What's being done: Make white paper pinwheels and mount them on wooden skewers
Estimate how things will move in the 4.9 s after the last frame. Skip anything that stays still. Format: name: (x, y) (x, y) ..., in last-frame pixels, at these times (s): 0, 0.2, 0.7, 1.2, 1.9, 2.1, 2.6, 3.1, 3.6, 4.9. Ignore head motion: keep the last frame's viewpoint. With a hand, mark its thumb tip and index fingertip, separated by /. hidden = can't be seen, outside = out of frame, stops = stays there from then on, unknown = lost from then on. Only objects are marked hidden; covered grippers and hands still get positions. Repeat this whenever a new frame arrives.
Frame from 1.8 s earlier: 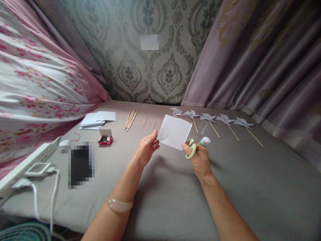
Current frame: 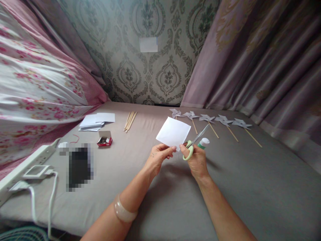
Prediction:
white paper square: (174, 133) (171, 130) (155, 125) (158, 127) (160, 128) (160, 128) (159, 128) (158, 127) (159, 128) (164, 128)
light green scissors: (192, 144) (190, 144) (175, 157) (172, 161) (172, 160) (172, 160) (172, 158) (172, 158) (172, 158) (173, 155)
left hand: (177, 147)/(174, 152) (174, 145)/(171, 150) (161, 137)/(160, 141) (163, 139)/(162, 142) (165, 140)/(164, 143) (165, 140)/(164, 144) (164, 139)/(163, 143) (164, 139)/(163, 143) (164, 139)/(163, 143) (168, 142)/(166, 146)
right hand: (180, 145)/(181, 149) (178, 145)/(181, 151) (167, 157)/(174, 168) (163, 163)/(172, 173) (164, 164)/(174, 172) (164, 164)/(174, 172) (163, 163)/(174, 171) (164, 162)/(175, 171) (163, 163)/(175, 171) (165, 159)/(176, 168)

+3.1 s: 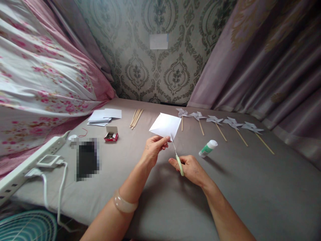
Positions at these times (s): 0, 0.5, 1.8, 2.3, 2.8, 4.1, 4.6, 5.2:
white paper square: (166, 126) (166, 126) (171, 127) (171, 126) (172, 126) (166, 133) (170, 139) (171, 137)
light green scissors: (178, 157) (177, 158) (179, 155) (179, 154) (179, 154) (190, 144) (192, 142) (187, 140)
left hand: (171, 138)/(169, 142) (171, 138)/(169, 142) (175, 141)/(172, 145) (175, 141)/(172, 146) (174, 141)/(172, 144) (159, 138)/(157, 138) (163, 141)/(163, 140) (165, 136)/(163, 136)
right hand: (169, 161)/(180, 171) (168, 162)/(180, 171) (171, 158)/(181, 168) (171, 158)/(182, 168) (172, 159)/(182, 168) (183, 147)/(183, 149) (184, 145)/(183, 146) (179, 141)/(183, 145)

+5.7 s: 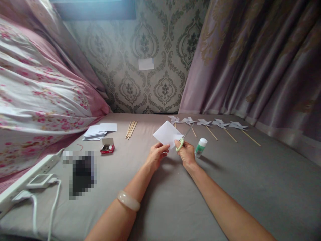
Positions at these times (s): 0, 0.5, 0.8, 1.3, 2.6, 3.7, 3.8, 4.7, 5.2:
white paper square: (168, 135) (165, 128) (162, 128) (163, 125) (169, 126) (167, 125) (167, 125) (171, 126) (171, 127)
light green scissors: (182, 140) (184, 139) (178, 149) (176, 156) (178, 154) (178, 154) stops
left hand: (171, 145)/(168, 145) (168, 139)/(164, 143) (167, 137)/(162, 140) (167, 135)/(163, 138) (173, 137)/(169, 140) (172, 136)/(168, 140) (172, 136)/(169, 140) (175, 138)/(172, 143) (175, 138)/(172, 142)
right hand: (176, 140)/(179, 146) (175, 139)/(178, 148) (170, 150)/(177, 159) (169, 156)/(176, 167) (170, 157)/(178, 166) (170, 157)/(181, 165) (170, 157)/(180, 165) (170, 154)/(180, 164) (171, 153)/(179, 164)

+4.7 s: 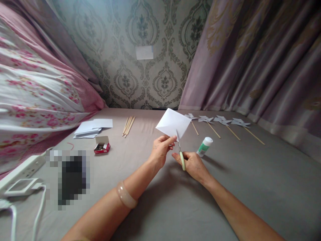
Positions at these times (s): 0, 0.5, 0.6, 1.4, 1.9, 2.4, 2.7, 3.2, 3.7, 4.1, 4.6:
white paper square: (174, 124) (174, 125) (174, 125) (168, 124) (160, 126) (164, 128) (164, 128) (165, 128) (167, 130) (173, 145) (175, 152)
light green scissors: (181, 152) (181, 152) (181, 152) (178, 159) (188, 163) (196, 166) (197, 167) (196, 164) (196, 167) (220, 168) (248, 156)
left hand: (178, 138)/(173, 142) (178, 137)/(174, 142) (178, 138)/(174, 141) (172, 136)/(168, 139) (165, 135)/(160, 138) (167, 137)/(162, 139) (167, 137)/(163, 139) (169, 138)/(164, 139) (170, 139)/(165, 142) (171, 148)/(166, 148) (171, 154)/(165, 156)
right hand: (172, 155)/(182, 165) (173, 154)/(182, 166) (173, 154)/(182, 166) (170, 162)/(178, 170) (184, 169)/(196, 173) (193, 170)/(203, 171) (194, 172)/(204, 172) (194, 170)/(203, 170) (194, 172)/(203, 171) (212, 178)/(219, 174) (236, 156)/(250, 167)

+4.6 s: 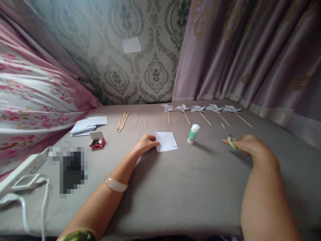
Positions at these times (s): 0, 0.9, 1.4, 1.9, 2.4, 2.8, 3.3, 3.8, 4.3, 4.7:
light green scissors: (231, 138) (223, 145) (223, 145) (223, 145) (223, 145) hidden hidden hidden hidden hidden
green and white glue stick: (193, 134) (193, 134) (193, 134) (193, 134) (193, 133) (176, 130) (168, 136) (165, 137) stops
left hand: (162, 144)/(157, 146) (155, 140)/(154, 137) (165, 148)/(166, 146) (157, 130)/(159, 132) (163, 149)/(166, 150) (162, 149)/(164, 151) (161, 148)/(162, 152) stops

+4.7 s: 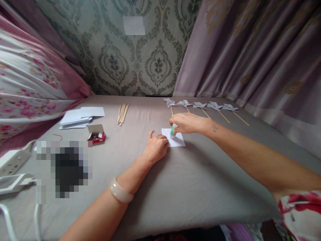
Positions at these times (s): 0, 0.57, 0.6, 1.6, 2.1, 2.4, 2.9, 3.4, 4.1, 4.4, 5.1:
green and white glue stick: (174, 131) (172, 131) (172, 131) (177, 130) (175, 132) (175, 130) (176, 132) (175, 130) (187, 130) (201, 119) (199, 126)
left hand: (167, 144)/(169, 148) (167, 144)/(169, 147) (167, 144)/(169, 147) (167, 144)/(169, 148) (167, 144)/(169, 147) (167, 144)/(169, 147) (166, 144)/(169, 147) (167, 144)/(169, 146) (168, 144)/(169, 146) (168, 143)/(169, 144) (162, 138)/(163, 141)
right hand: (174, 132)/(173, 128) (174, 134)/(169, 130) (174, 133)/(169, 130) (176, 131)/(174, 127) (176, 132)/(170, 131) (170, 130)/(173, 126) (176, 132)/(172, 130) (171, 129)/(175, 125) (188, 129)/(185, 128) (200, 120)/(191, 121) (192, 131)/(195, 128)

